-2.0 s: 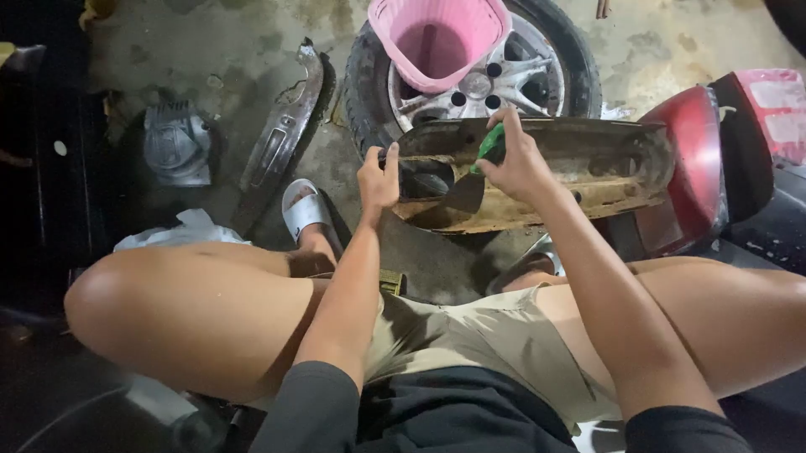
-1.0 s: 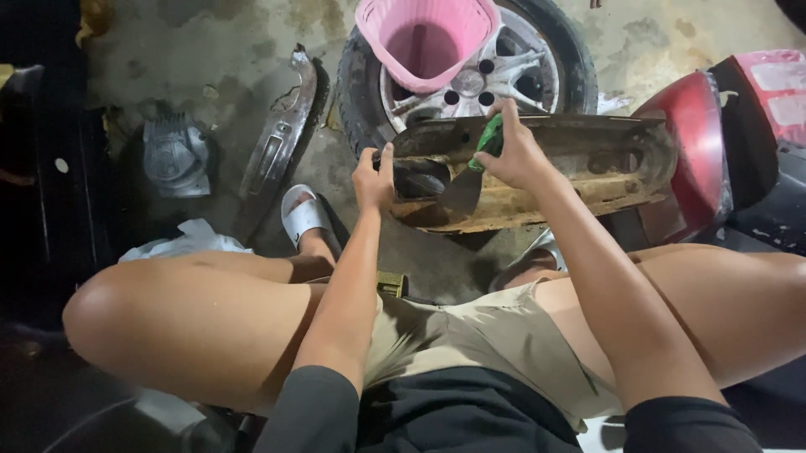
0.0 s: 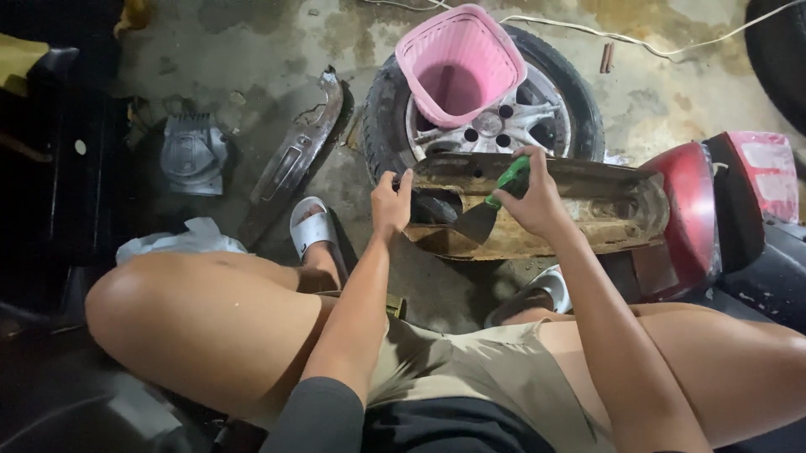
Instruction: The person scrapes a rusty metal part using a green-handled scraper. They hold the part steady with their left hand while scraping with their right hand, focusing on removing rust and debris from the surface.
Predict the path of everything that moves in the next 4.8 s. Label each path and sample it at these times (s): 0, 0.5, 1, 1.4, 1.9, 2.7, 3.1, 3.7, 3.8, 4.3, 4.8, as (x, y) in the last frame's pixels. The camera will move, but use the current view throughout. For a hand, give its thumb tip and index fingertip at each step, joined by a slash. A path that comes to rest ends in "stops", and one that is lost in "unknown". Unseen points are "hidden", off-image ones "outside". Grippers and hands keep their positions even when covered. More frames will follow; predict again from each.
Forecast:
green-handled scraper: (494, 201) (503, 209) (502, 205) (488, 207) (479, 206) (480, 198) (469, 205) (485, 195) (481, 193) (475, 196) (470, 191)
right hand: (497, 194)/(516, 157) (510, 199)/(536, 168) (508, 193)/(536, 165) (492, 197)/(515, 164) (483, 197)/(503, 161) (482, 187)/(500, 152) (468, 200)/(480, 159) (485, 186)/(507, 149) (480, 186)/(499, 147) (472, 194)/(492, 153) (471, 186)/(486, 149)

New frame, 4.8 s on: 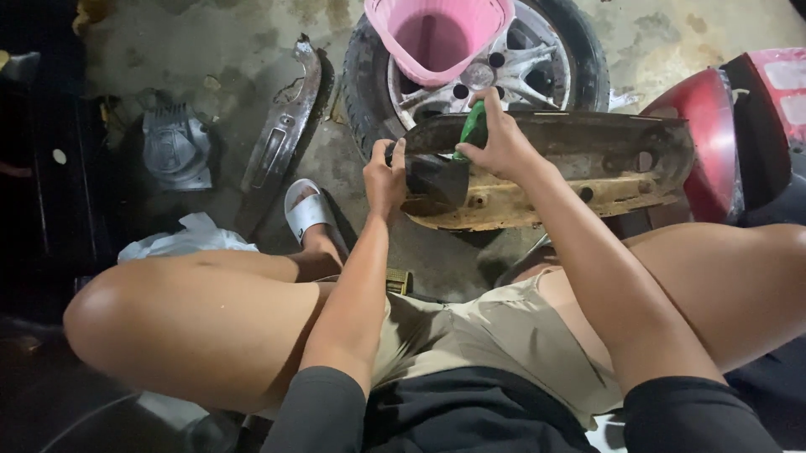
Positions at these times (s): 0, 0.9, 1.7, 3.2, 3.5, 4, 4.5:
green-handled scraper: (461, 155) (476, 163) (496, 167) (461, 199) (498, 191) (493, 202) (486, 211)
right hand: (462, 149)/(474, 106) (481, 152)/(503, 112) (500, 162)/(532, 133) (472, 216)/(469, 201) (513, 204)/(510, 186) (510, 221)/(497, 201) (508, 222)/(496, 203)

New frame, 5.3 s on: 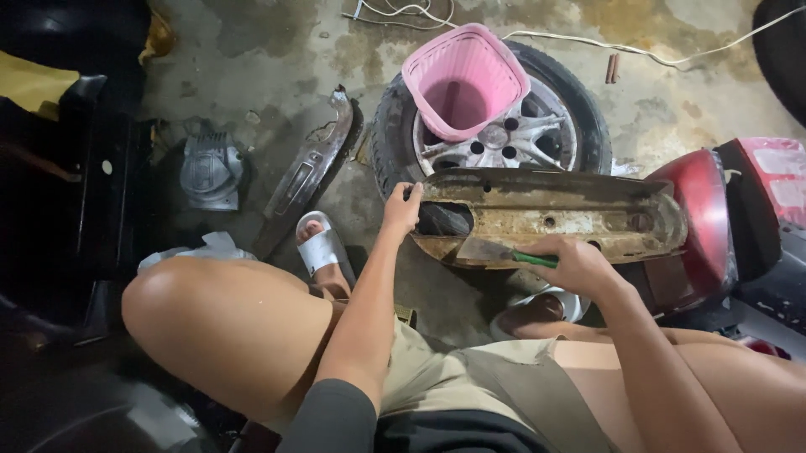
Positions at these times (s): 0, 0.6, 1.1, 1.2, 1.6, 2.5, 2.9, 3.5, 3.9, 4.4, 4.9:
green-handled scraper: (509, 254) (517, 241) (512, 235) (512, 239) (518, 241) (511, 243) (493, 243) (491, 245) (493, 242) (475, 239) (469, 240)
left hand: (417, 185)/(412, 190) (417, 186)/(414, 192) (418, 185)/(412, 190) (417, 186)/(411, 190) (417, 186)/(413, 191) (417, 185)/(412, 189) (418, 186)/(413, 190) (404, 195)/(399, 196) (403, 201)/(400, 198) stops
right hand: (531, 268)/(520, 249) (536, 258)/(519, 237) (522, 246)/(518, 233) (523, 246)/(518, 233) (532, 259)/(525, 241) (521, 251)/(519, 238) (498, 257)/(499, 243) (500, 262)/(498, 246) (503, 257)/(502, 242) (484, 256)/(484, 243) (476, 254)/(478, 243)

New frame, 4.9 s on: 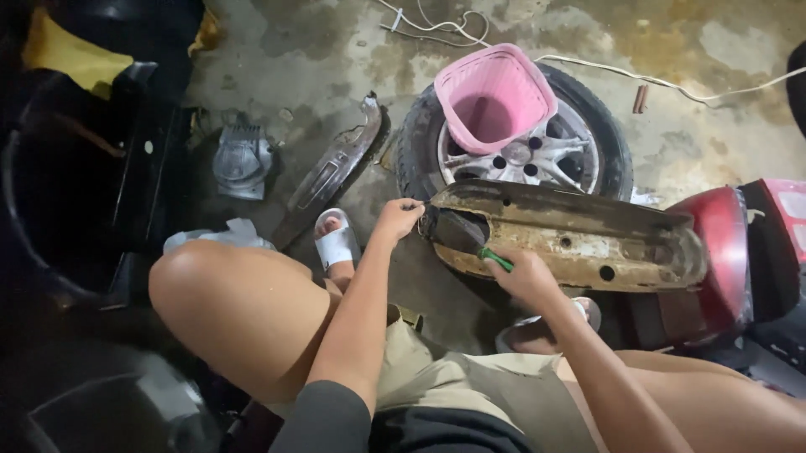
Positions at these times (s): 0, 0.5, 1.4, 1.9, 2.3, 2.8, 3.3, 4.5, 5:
green-handled scraper: (481, 250) (498, 252) (481, 248) (501, 252) (521, 257) (501, 254) (501, 254) (499, 250) (561, 236)
long rusty metal cover: (564, 237) (560, 234) (564, 238) (565, 240) (566, 239) (569, 239) (570, 241) (573, 246) (578, 246)
left hand: (424, 209)/(421, 206) (423, 208)/(421, 205) (427, 207)/(423, 204) (426, 203)/(419, 203) (426, 194)/(418, 197) (434, 198)/(419, 201) (431, 203)/(419, 204) (433, 203)/(420, 199) (418, 157)/(405, 157)
right hand: (487, 265)/(490, 255) (504, 269)/(505, 255) (487, 260)/(489, 248) (505, 271)/(504, 255) (531, 268)/(527, 255) (511, 266)/(506, 254) (511, 269)/(505, 252) (513, 259)/(512, 252) (556, 250)/(567, 242)

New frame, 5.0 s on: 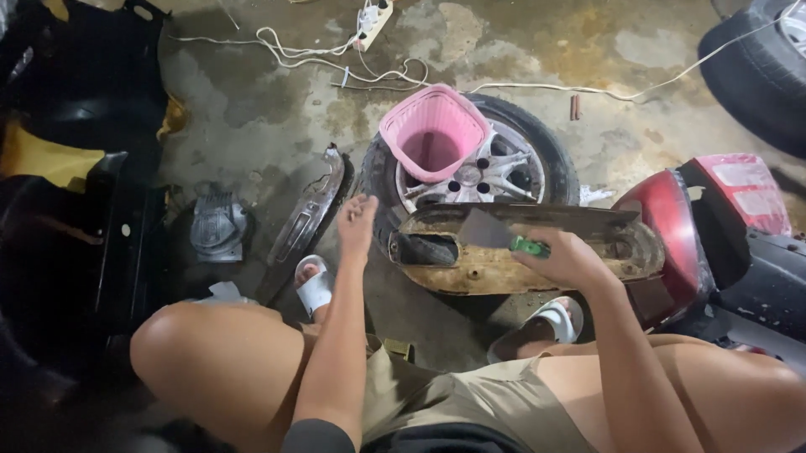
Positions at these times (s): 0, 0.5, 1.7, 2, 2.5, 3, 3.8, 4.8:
green-handled scraper: (511, 242) (485, 261) (461, 270) (461, 266) (473, 257) (477, 257) (473, 249) (570, 212)
left hand: (374, 195)/(365, 197) (412, 192)/(416, 173) (396, 235)/(393, 233) (397, 235)/(392, 233) (392, 224)/(390, 220) (399, 214)/(389, 207) (399, 219)/(388, 207) (343, 183)/(331, 175)
right hand: (508, 255)/(519, 246) (494, 273)/(500, 271) (472, 284)/(469, 268) (469, 284)/(465, 267) (479, 272)/(481, 257) (482, 273)/(485, 259) (481, 267)/(479, 248) (578, 233)/(579, 220)

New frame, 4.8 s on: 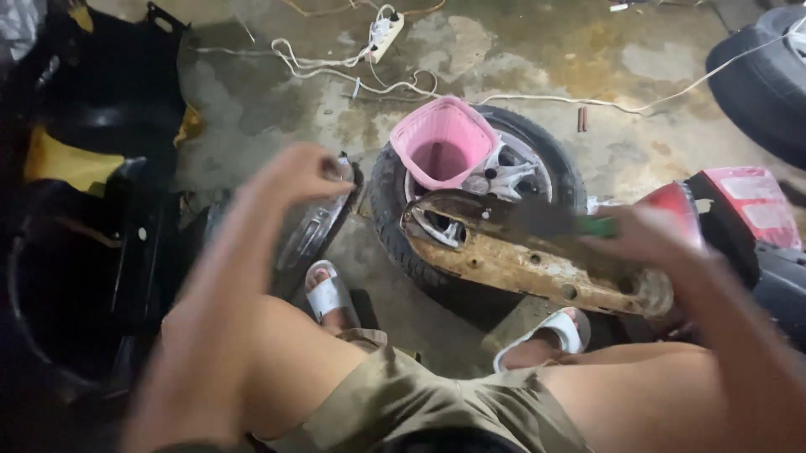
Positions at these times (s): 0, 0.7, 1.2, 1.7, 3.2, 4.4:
green-handled scraper: (576, 224) (601, 225) (617, 226) (504, 243) (486, 281) (494, 265)
left hand: (354, 194)/(342, 185) (82, 370)/(42, 371) (277, 209)/(259, 197) (409, 188)/(384, 196) (396, 230)/(408, 217) (405, 225)/(412, 222)

